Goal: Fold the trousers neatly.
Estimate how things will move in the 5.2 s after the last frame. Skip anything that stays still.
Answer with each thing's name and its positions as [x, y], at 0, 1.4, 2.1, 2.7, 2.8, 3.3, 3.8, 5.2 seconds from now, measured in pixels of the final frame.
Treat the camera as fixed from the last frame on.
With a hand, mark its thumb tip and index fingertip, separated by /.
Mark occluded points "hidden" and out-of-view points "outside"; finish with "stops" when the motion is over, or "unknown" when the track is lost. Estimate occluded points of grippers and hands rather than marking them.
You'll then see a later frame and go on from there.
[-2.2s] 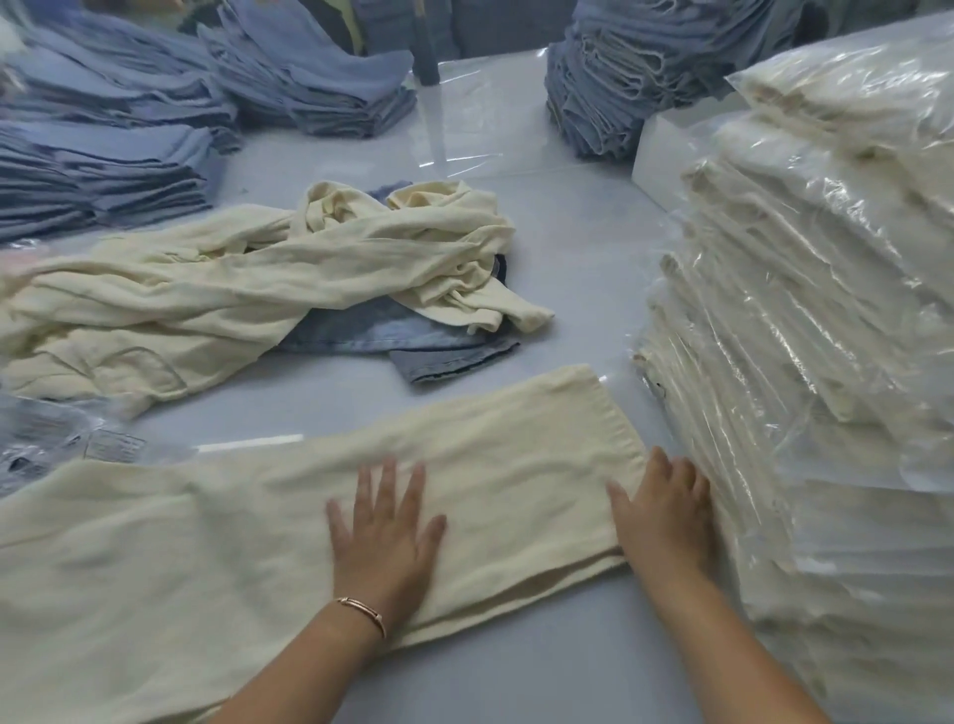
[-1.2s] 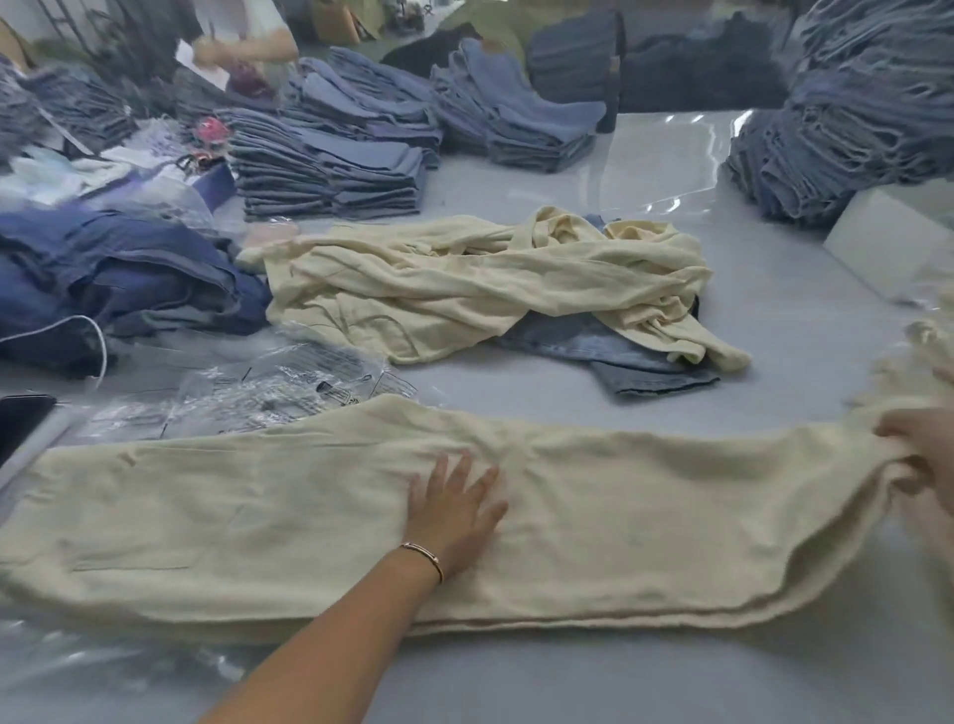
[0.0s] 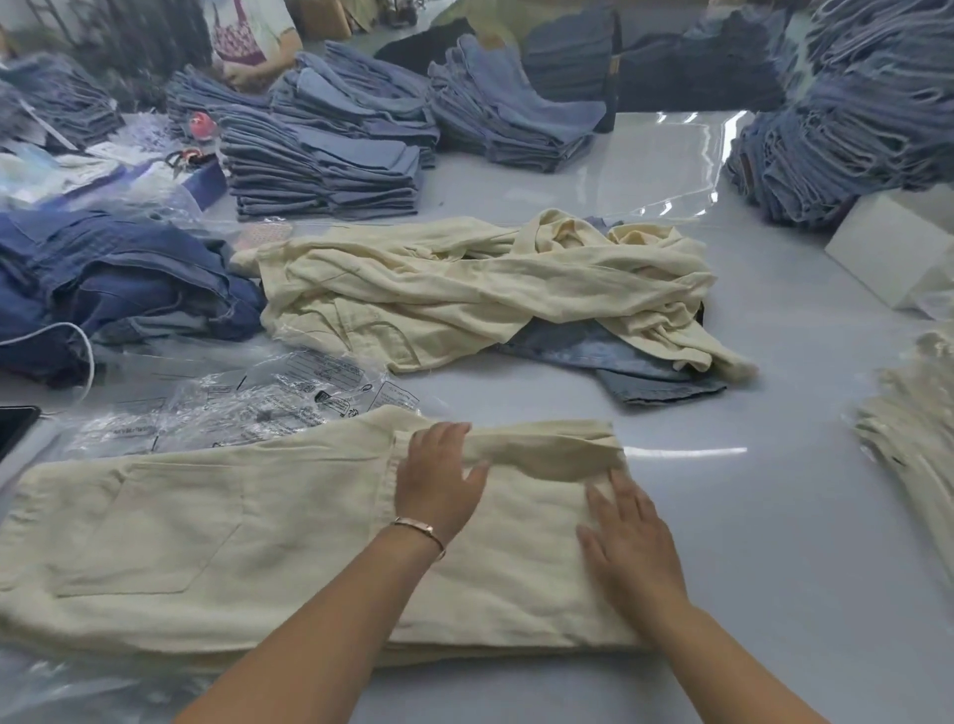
beige trousers: [328, 545] [418, 482] [410, 464] [411, 480] [411, 478] [388, 523] [389, 545] [438, 506]
left hand: [482, 455]/[467, 418] [598, 409]/[604, 413] [618, 406]/[584, 401] [617, 414]/[611, 421] [607, 420]/[574, 427] [517, 432]/[500, 411] [277, 541]/[286, 530] [537, 555]/[547, 493]
right hand: [580, 516]/[589, 473] [659, 536]/[649, 495] [685, 643]/[668, 606] [675, 598]/[664, 586] [673, 598]/[658, 585] [630, 598]/[651, 588] [470, 532]/[459, 513] [498, 441]/[496, 419]

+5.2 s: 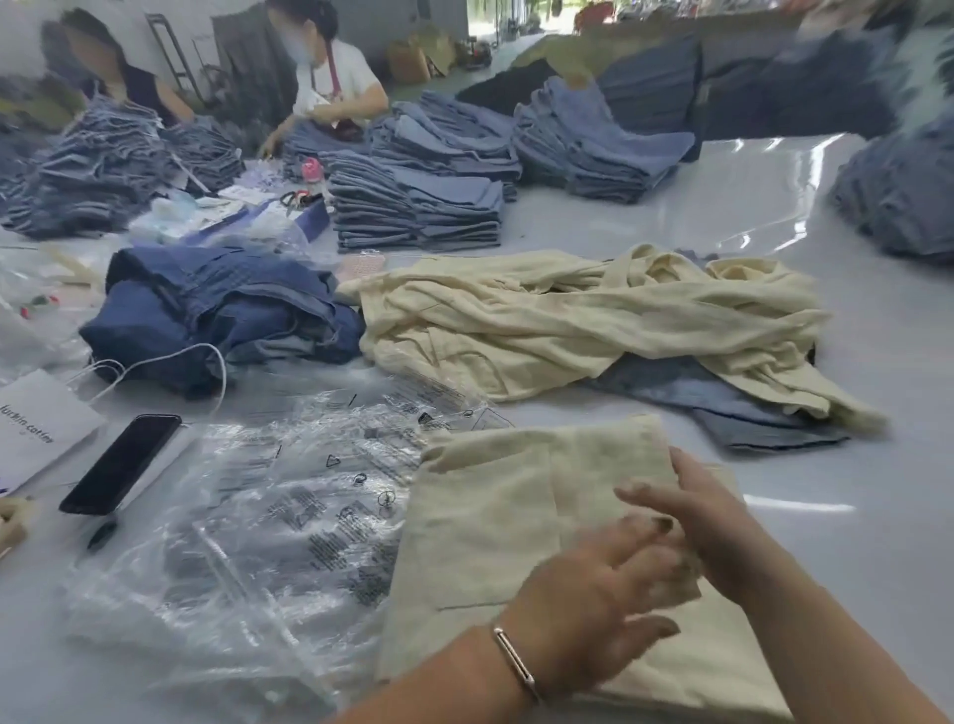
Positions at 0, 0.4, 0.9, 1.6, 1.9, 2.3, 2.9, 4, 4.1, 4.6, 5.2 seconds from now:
beige trousers: [552, 545] [634, 589] [630, 583] [741, 617] [739, 613] [740, 616] [738, 618] [704, 613] [709, 609] [715, 616] [721, 594]
left hand: [662, 609]/[670, 543] [564, 549]/[554, 501] [513, 545]/[472, 508] [560, 479]/[564, 474] [567, 444]/[570, 449] [580, 429]/[577, 430] [575, 402]/[570, 439] [548, 514]/[546, 518] [550, 499]/[547, 497] [632, 525]/[617, 473] [664, 716]/[625, 655]
right hand: [616, 484]/[609, 460] [773, 571]/[760, 511] [756, 561]/[771, 555] [635, 607]/[613, 548] [621, 632]/[602, 574] [617, 621]/[602, 564] [626, 632]/[603, 570] [625, 370]/[633, 400] [636, 402]/[639, 413] [681, 535]/[666, 485] [673, 545]/[681, 501]

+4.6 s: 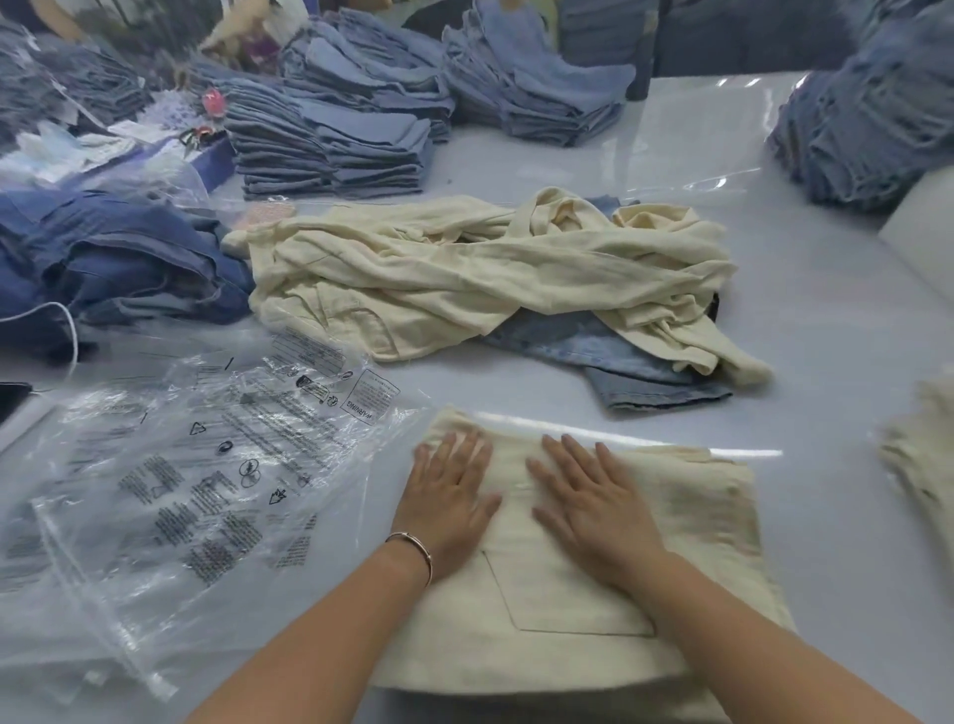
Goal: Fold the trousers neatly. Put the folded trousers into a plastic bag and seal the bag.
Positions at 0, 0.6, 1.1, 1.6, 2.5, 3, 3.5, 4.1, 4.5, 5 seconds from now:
beige trousers: [574, 575] [582, 552] [576, 568] [590, 563] [590, 563] [590, 563] [590, 563] [590, 563] [569, 542] [574, 587]
clear printed plastic bag: [209, 485] [209, 485] [220, 477] [186, 485] [255, 501] [222, 527] [273, 530] [196, 500] [236, 498] [220, 494]
left hand: [494, 489]/[486, 436] [484, 681]/[470, 618] [147, 608]/[190, 584] [132, 639]/[152, 612] [321, 606]/[320, 606] [309, 661]/[284, 641] [369, 624]/[336, 620] [213, 422]/[232, 423] [438, 541]/[417, 503] [429, 538]/[403, 503]
right hand: [536, 499]/[531, 448] [530, 508]/[547, 463] [491, 525]/[499, 443] [265, 598]/[267, 542] [397, 531]/[390, 546] [318, 601]/[320, 587] [357, 571]/[350, 581] [522, 463]/[547, 414] [526, 499]/[552, 453] [543, 682]/[495, 533]

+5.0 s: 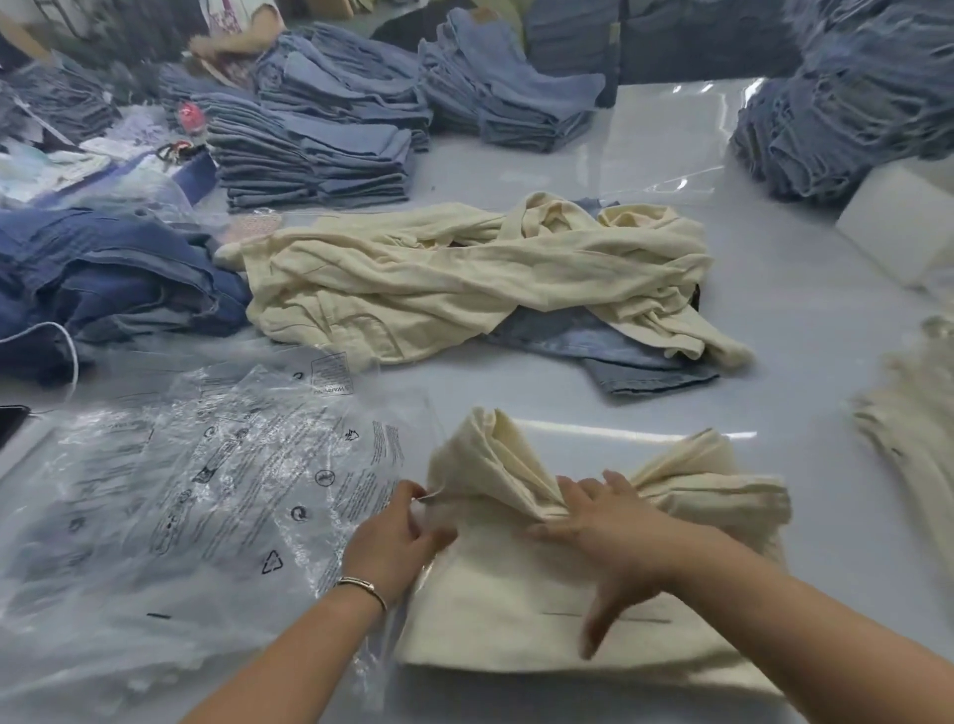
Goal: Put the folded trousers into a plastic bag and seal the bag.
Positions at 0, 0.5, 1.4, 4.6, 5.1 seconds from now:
beige trousers: [596, 560] [607, 534] [502, 603] hidden [487, 471]
clear printed plastic bag: [246, 500] [242, 503] [201, 519] [470, 447] [487, 461]
left hand: [454, 527]/[426, 497] [393, 493]/[392, 508] [305, 438]/[324, 444] [387, 567]/[375, 596] [519, 623]/[536, 579]
right hand: [579, 645]/[519, 516] [587, 554]/[535, 488] [493, 656]/[442, 616] unknown

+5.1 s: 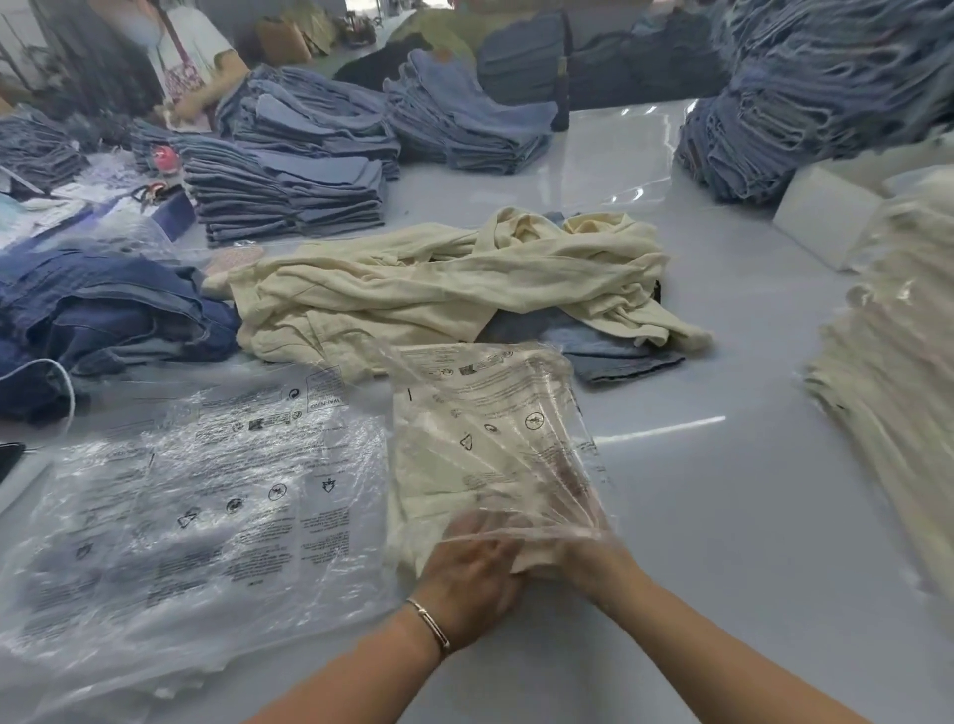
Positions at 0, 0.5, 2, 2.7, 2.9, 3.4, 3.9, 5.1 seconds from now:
beige trousers: [484, 455] [488, 454] [499, 457] [478, 493] [477, 487] [504, 496] [528, 504] [496, 491]
clear printed plastic bag: [484, 445] [487, 447] [494, 468] [477, 503] [477, 499] [496, 509] [517, 519] [492, 501]
left hand: [527, 583]/[539, 543] [535, 600]/[546, 541] [381, 550]/[367, 532] [407, 582]/[389, 578] [522, 574]/[515, 503] [570, 660]/[559, 631] [651, 599]/[667, 620] [406, 490]/[360, 488]
right hand: [548, 537]/[538, 519] [596, 522]/[606, 517] [613, 549]/[629, 522] [645, 611]/[644, 606] [645, 614]/[654, 589] [649, 610]/[653, 609] [659, 602]/[657, 583] [583, 467]/[623, 480]

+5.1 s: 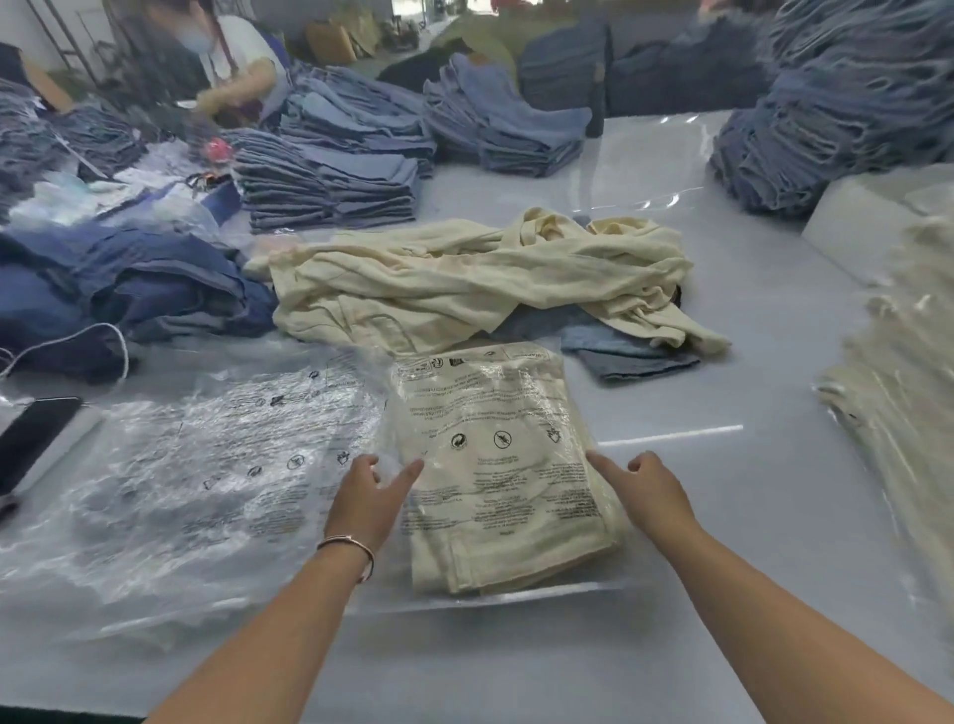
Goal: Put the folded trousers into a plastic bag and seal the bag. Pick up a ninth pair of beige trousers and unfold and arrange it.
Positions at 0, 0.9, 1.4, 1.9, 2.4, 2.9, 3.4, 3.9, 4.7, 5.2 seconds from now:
beige trousers: [504, 466] [702, 355] outside outside hidden hidden hidden hidden hidden hidden
clear printed plastic bag: [499, 475] [701, 355] outside outside hidden hidden hidden hidden hidden hidden
beige trousers: [477, 284] [477, 284] [477, 284] [477, 284] [477, 284] [460, 304] [460, 297] [432, 257] [456, 448] [433, 346]
left hand: [421, 459]/[378, 456] [655, 334]/[631, 324] outside outside [406, 385]/[412, 387] [348, 296]/[337, 296] [365, 260]/[370, 258] [287, 150]/[336, 143] [357, 479]/[340, 475] [221, 228]/[235, 206]
right hand: [588, 450]/[627, 469] [794, 332]/[812, 346] outside outside [497, 383]/[492, 363] [443, 300]/[462, 261] [468, 244]/[465, 246] [521, 116]/[546, 153] [443, 519]/[489, 474] [522, 317]/[505, 306]

